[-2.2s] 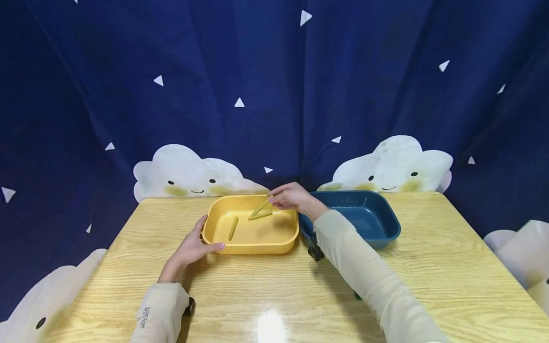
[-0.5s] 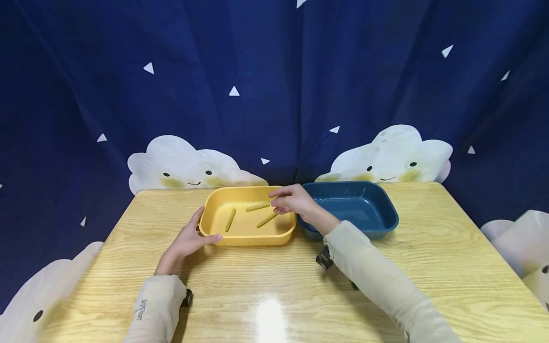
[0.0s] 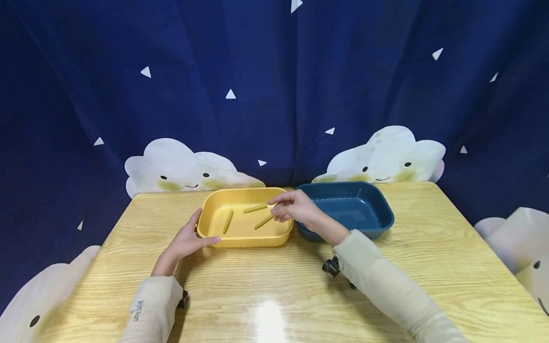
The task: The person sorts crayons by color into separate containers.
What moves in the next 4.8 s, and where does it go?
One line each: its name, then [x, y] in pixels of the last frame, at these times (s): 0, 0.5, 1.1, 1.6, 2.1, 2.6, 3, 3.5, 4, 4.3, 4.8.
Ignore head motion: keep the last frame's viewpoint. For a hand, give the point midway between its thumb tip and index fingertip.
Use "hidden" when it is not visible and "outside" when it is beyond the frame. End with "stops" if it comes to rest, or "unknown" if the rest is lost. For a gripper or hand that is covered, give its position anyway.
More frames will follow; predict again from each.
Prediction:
left hand: [212, 222] [209, 215] [218, 218] [233, 226] [251, 237] [263, 241] [287, 244] [313, 243] [333, 245] [343, 253] [348, 260]
right hand: [272, 208] [290, 213] [326, 221] [352, 222] [374, 216] [386, 212] stops

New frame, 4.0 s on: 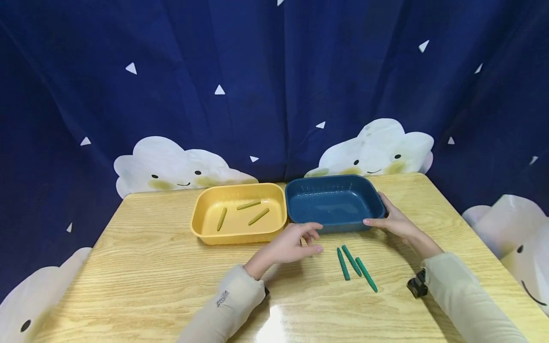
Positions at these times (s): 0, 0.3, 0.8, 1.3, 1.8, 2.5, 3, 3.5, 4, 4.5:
green crayon: [343, 264] [343, 264] [343, 264] [343, 265] [344, 268] [346, 267] [349, 259] [349, 235] [346, 211] [344, 191]
left hand: [325, 238] [336, 246] [341, 253] [340, 257] [334, 262] [338, 260] [339, 252] [336, 231] [334, 207] [334, 187]

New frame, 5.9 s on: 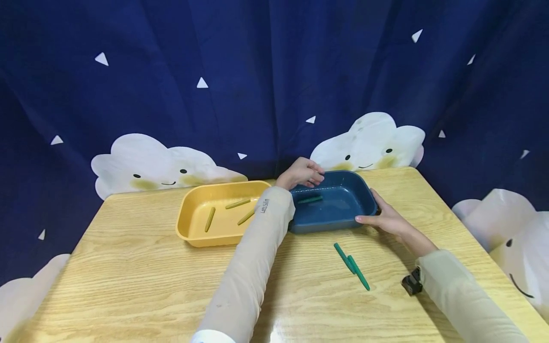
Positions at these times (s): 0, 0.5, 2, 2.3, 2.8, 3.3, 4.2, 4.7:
green crayon: [344, 258] [344, 258] [344, 258] [344, 258] [344, 258] [342, 262] [342, 256] [343, 244]
left hand: [326, 176] [329, 180] [342, 241] [345, 247] [341, 252] [334, 258] [338, 251] [338, 242]

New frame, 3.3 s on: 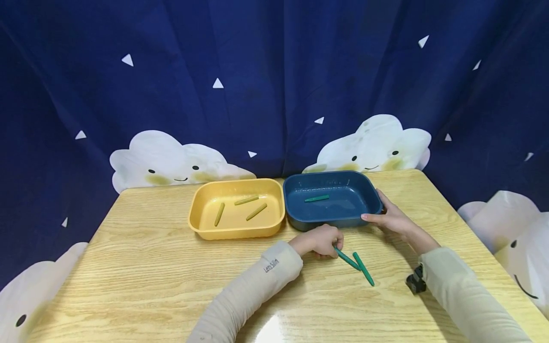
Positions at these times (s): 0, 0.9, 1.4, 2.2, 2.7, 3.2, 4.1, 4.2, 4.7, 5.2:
green crayon: [347, 258] [348, 251] [348, 240] [343, 211] [336, 200] [328, 201] stops
left hand: [339, 254] [344, 247] [344, 237] [339, 206] [332, 189] [325, 187] [319, 188] [320, 189] [323, 193] [332, 203]

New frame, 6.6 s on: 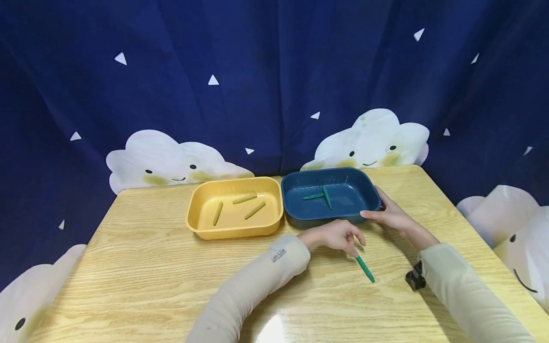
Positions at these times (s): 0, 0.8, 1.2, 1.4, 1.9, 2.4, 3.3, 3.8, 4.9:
green crayon: [364, 267] [365, 265] [362, 262] [359, 257] [352, 237] [345, 212] [330, 174] [320, 185] [321, 192]
left hand: [363, 250] [356, 256] [354, 252] [352, 248] [342, 230] [334, 207] [324, 167] [317, 171] [306, 181]

